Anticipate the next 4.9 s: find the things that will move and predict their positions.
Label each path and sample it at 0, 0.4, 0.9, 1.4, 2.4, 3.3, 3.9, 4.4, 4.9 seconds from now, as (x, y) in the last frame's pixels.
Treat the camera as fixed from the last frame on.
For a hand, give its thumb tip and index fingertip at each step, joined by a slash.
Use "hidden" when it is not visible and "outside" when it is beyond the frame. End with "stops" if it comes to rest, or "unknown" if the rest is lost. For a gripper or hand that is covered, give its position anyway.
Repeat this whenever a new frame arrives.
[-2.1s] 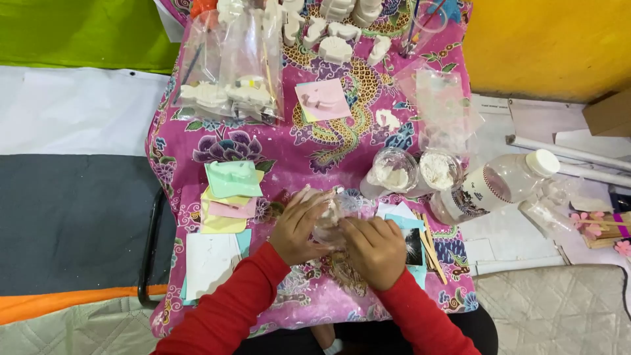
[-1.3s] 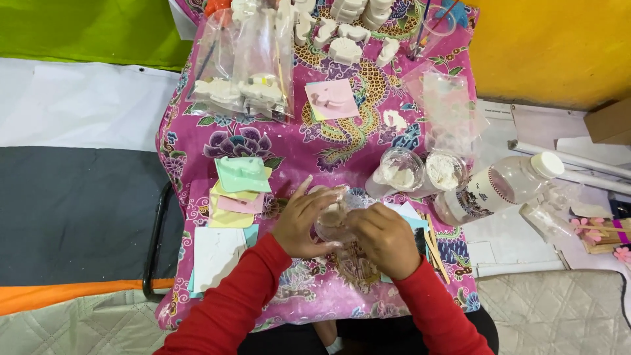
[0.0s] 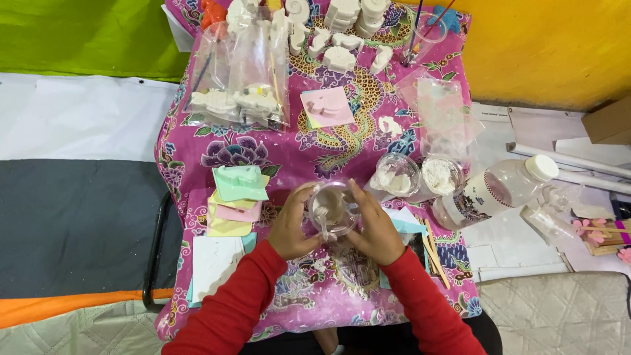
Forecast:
clear plastic cup of plaster mix: (332, 208) (326, 205) (328, 212) (334, 213) (338, 218) stops
small clear plastic spoon: (323, 223) (323, 223) (325, 201) (326, 207) (336, 209) (332, 213) (330, 215) (337, 211) (328, 213)
left hand: (332, 232)/(320, 188) (338, 238)/(314, 181) (337, 238)/(325, 196) (338, 241)/(326, 195) (336, 249)/(337, 199) (341, 246)/(334, 198) (346, 242)/(332, 195) (341, 244)/(335, 199) (341, 243)/(337, 199)
right hand: (343, 226)/(351, 179) (348, 236)/(352, 194) (317, 221)/(317, 215) (321, 231)/(324, 230) (345, 218)/(343, 222) (345, 221)/(339, 223) (347, 231)/(342, 225) (348, 230)/(351, 230) (346, 222)/(345, 223)

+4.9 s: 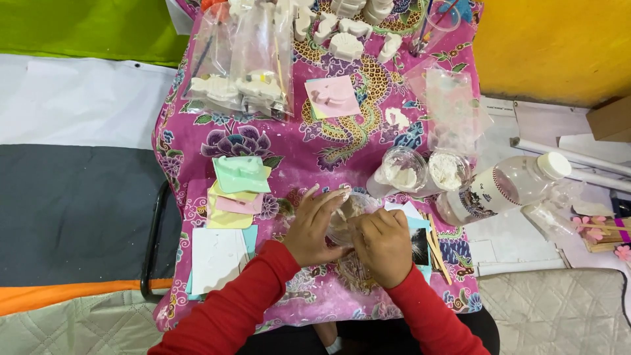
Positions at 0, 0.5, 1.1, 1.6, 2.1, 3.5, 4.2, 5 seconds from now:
small clear plastic spoon: (343, 216) (350, 210) (351, 212) (352, 214) (352, 206) (354, 213) (347, 223) (355, 226)
right hand: (354, 222)/(354, 223) (357, 218)/(355, 223) (361, 218)/(356, 220) (360, 220)/(361, 227) (358, 215)/(356, 219) (364, 215)/(365, 223) (353, 230)/(351, 236) (359, 237)/(359, 219)

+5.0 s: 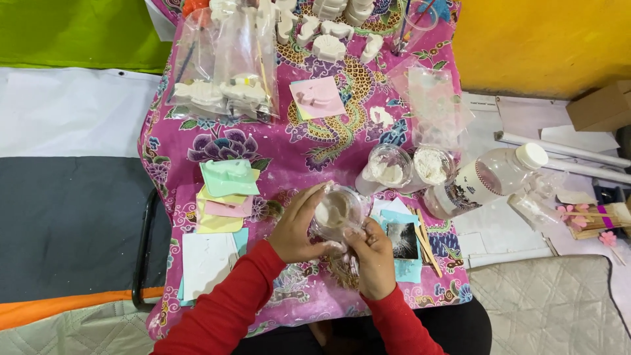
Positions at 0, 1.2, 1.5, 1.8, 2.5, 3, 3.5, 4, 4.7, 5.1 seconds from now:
small clear plastic spoon: (344, 223) (334, 212) (332, 218) hidden hidden hidden hidden hidden (336, 210) hidden
left hand: (339, 248)/(326, 188) (340, 245)/(326, 194) (338, 245)/(328, 196) (338, 247)/(329, 199) (337, 244)/(329, 196) (338, 246)/(330, 200) (349, 244)/(334, 201) (331, 223)/(330, 207) (350, 238)/(329, 201) (351, 235)/(331, 203)
right hand: (349, 233)/(348, 216) (342, 222)/(340, 215) (339, 229)/(339, 233) (336, 225)/(334, 227) (333, 227)/(336, 230) (344, 223)/(354, 226) (341, 210)/(346, 221) (335, 223)/(334, 228) (343, 226)/(338, 226) (339, 226)/(338, 233)

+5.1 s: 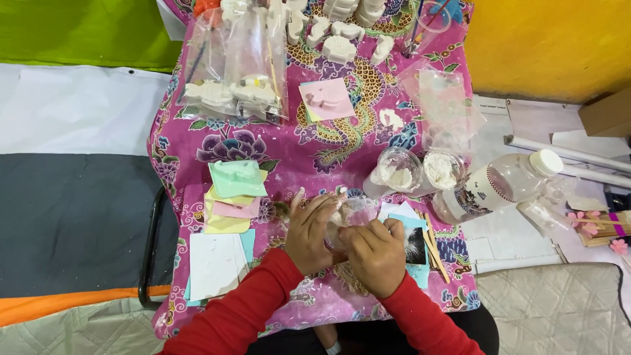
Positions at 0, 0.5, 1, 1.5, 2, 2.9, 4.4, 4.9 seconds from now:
clear plastic cup of plaster mix: (349, 221) (349, 222) (341, 224) (339, 228) (339, 229) (337, 210) (338, 191) (338, 191)
small clear plastic spoon: hidden hidden hidden hidden hidden (340, 213) (348, 177) (348, 177)
yellow silicone mold: (225, 222) (225, 222) (225, 222) (225, 222) (225, 222) (225, 222) (220, 217) (227, 208)
left hand: (359, 239)/(339, 206) (359, 239)/(342, 206) (345, 252)/(337, 203) (340, 255)/(340, 207) (343, 256)/(345, 208) (347, 234)/(330, 182) (210, 217)/(204, 200) (225, 216)/(209, 197)
right hand: (347, 230)/(346, 237) (349, 226)/(349, 230) (345, 230)/(343, 231) (338, 237)/(345, 240) (338, 234)/(344, 239) (341, 220)/(344, 210) (233, 211)/(241, 214) (251, 204)/(255, 205)

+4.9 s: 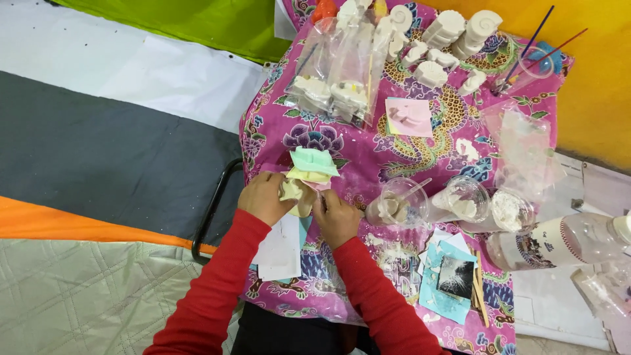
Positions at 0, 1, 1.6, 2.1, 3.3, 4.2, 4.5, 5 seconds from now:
clear plastic cup of plaster mix: (399, 204) (399, 204) (399, 204) (399, 204) (399, 204) (457, 253) (440, 255) (433, 242)
small clear plastic spoon: (413, 191) (413, 191) (413, 191) (413, 191) (413, 191) (468, 249) (459, 249) (447, 242)
yellow silicone mold: (296, 194) (303, 229) (331, 235) (392, 286) (378, 238) (404, 221) (405, 219) (413, 209)
stack of green, yellow and pink silicone molds: (314, 167) (311, 188) stops
left hand: (293, 201)/(283, 181) (284, 219)/(298, 213) (315, 233)/(327, 236) (360, 269)/(365, 273) (331, 231)/(335, 217) (381, 204)/(378, 196) (377, 204)/(373, 188) (370, 204)/(370, 192)
right hand: (321, 196)/(324, 198) (373, 232)/(368, 224) (415, 233)/(414, 224) (394, 298)/(426, 246) (437, 267)/(455, 239) (468, 286)/(477, 280) (453, 287)/(464, 281) (448, 272)/(460, 264)

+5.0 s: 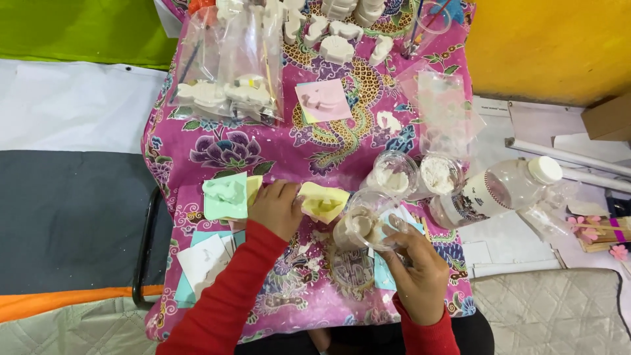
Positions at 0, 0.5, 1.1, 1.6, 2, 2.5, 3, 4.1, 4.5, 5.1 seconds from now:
clear plastic cup of plaster mix: (367, 221) (382, 210) (389, 231) (376, 227) (364, 212) (327, 227) (314, 235) (314, 229) (312, 229) (311, 217)
small clear plastic spoon: (379, 219) (386, 218) (396, 233) (384, 229) (367, 230) (344, 230) (319, 230) (314, 233) (314, 229) (328, 222)
left hand: (299, 198)/(296, 186) (308, 211)/(295, 189) (292, 210)/(296, 193) (298, 207)/(293, 185) (334, 252)/(325, 177) (341, 248)/(316, 192) (334, 235)/(300, 211) (324, 231)/(297, 212) (325, 226)/(297, 214) (326, 220)/(302, 203)
right hand: (380, 252)/(388, 242) (391, 240)/(397, 229) (396, 266)/(408, 254) (383, 260)/(393, 251) (376, 247)/(382, 237) (363, 244)/(371, 223) (328, 234)/(327, 231) (315, 243)/(312, 239) (322, 242)/(316, 238) (350, 231)/(344, 220)

